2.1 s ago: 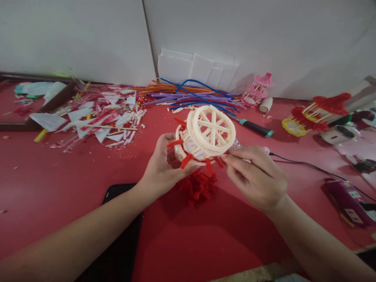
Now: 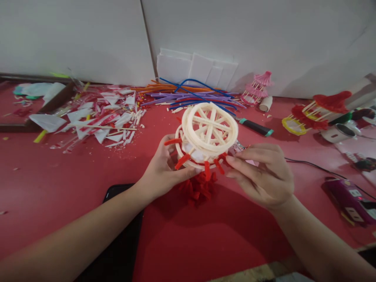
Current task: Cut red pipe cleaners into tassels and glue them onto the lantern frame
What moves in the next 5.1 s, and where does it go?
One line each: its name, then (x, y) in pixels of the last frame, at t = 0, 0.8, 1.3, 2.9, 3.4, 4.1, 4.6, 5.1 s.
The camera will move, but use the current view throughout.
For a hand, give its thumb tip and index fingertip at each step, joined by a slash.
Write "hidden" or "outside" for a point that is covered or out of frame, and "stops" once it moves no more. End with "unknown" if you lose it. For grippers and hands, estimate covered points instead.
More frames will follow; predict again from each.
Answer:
cream lantern frame with red tassels: (206, 136) (206, 136) (208, 139) (177, 123) (188, 126) (198, 134) (195, 132) (197, 134)
short red pipe cleaner piece: (223, 157) (225, 158) (227, 162) (204, 133) (213, 140) hidden hidden hidden
left hand: (205, 169)/(191, 146) (206, 169)/(193, 145) (207, 171)/(194, 147) (194, 151)/(186, 136) (196, 155)/(177, 138) (200, 162)/(177, 141) (201, 163)/(182, 144) (203, 165)/(180, 142)
right hand: (229, 168)/(228, 163) (230, 164)/(226, 167) (223, 172)/(221, 172) (218, 174)/(212, 177) (221, 167)/(215, 166) (218, 169)/(209, 163) (217, 165)/(214, 171) (220, 169)/(216, 170)

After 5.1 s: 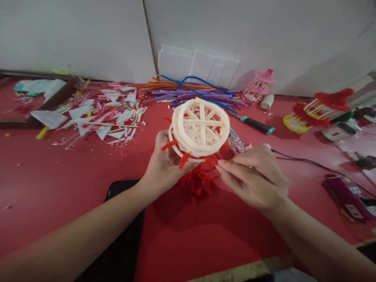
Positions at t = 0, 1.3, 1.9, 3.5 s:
cream lantern frame with red tassels: (199, 131) (199, 132) (200, 132) (185, 124)
pink hot glue gun: (244, 149) (244, 149) (244, 149) (270, 163)
left hand: (204, 162)/(181, 138) (205, 164)/(184, 141) (201, 161)/(186, 141) (193, 152)/(176, 135)
right hand: (221, 166)/(218, 166) (218, 162)/(216, 167) (218, 164)/(215, 167) (248, 160)/(251, 156)

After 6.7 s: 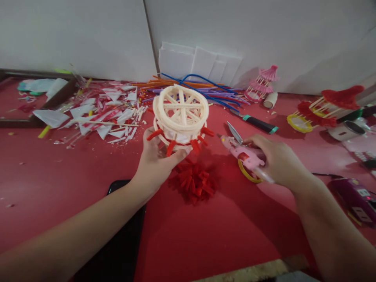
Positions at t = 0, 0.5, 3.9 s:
cream lantern frame with red tassels: (180, 118) (179, 117) (199, 126)
left hand: (192, 147)/(176, 135) (190, 146)/(175, 137) (205, 157)/(188, 134)
right hand: (249, 159)/(244, 149) (260, 154)/(242, 146) (226, 157)/(221, 154)

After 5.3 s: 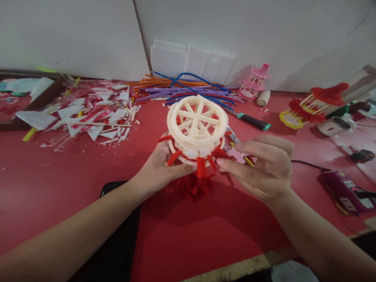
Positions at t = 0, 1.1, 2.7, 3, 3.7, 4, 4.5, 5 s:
cream lantern frame with red tassels: (197, 132) (176, 115) (189, 122) (190, 122) (195, 128) stops
short red pipe cleaner piece: hidden (207, 158) (210, 149) (210, 150) (213, 157) (213, 157) (215, 162) (215, 162)
left hand: (204, 167)/(201, 153) (190, 149)/(181, 130) (198, 152)/(179, 134) (198, 154)/(179, 131) (203, 159)/(184, 124) (203, 161)/(189, 126) (203, 163)/(191, 132) (203, 164)/(193, 136)
right hand: (223, 161)/(220, 164) (222, 162)/(213, 165) (221, 155)/(213, 156) (221, 154)/(213, 156) (221, 159)/(215, 160) (221, 160)/(216, 161) (226, 172)/(219, 160) (223, 176)/(218, 159)

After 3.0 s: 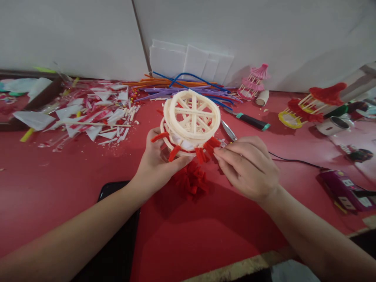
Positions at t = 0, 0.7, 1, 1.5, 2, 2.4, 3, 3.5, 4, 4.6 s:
cream lantern frame with red tassels: (190, 122) (194, 128) (195, 128) (196, 130) (196, 130) (178, 116) (171, 117) stops
short red pipe cleaner piece: (210, 150) (213, 156) (213, 157) (215, 161) (214, 161) hidden hidden hidden hidden hidden
left hand: (198, 153)/(178, 131) (202, 159)/(183, 124) (202, 161)/(188, 126) (202, 163)/(191, 132) (202, 163)/(192, 136) (193, 151)/(182, 129) (192, 147)/(188, 137) (192, 148)/(185, 135) (192, 150)/(187, 139) (188, 150)/(184, 137)
right hand: (221, 154)/(212, 156) (220, 158)/(215, 160) (220, 160)/(216, 160) (225, 172)/(219, 159) (223, 175)/(218, 159) (223, 154)/(218, 151) (208, 162)/(207, 163) (208, 175)/(205, 175) (205, 175)/(204, 179) (203, 179)/(205, 181)

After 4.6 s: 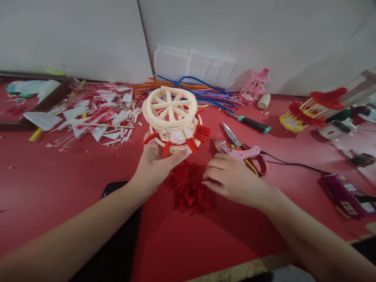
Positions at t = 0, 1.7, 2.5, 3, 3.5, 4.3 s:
cream lantern frame with red tassels: (172, 118) (175, 125) (177, 126) (174, 124) (172, 121) (154, 115)
pink hot glue gun: (239, 154) (251, 168) (250, 168) (251, 168) (246, 168) (227, 145)
left hand: (190, 151)/(186, 139) (194, 152)/(178, 142) (189, 152)/(170, 135) unknown
right hand: (204, 181)/(206, 182) (243, 166)/(239, 162) (242, 165)/(244, 166) (244, 167)/(246, 168) (242, 166)/(246, 168) (234, 153)/(229, 140)

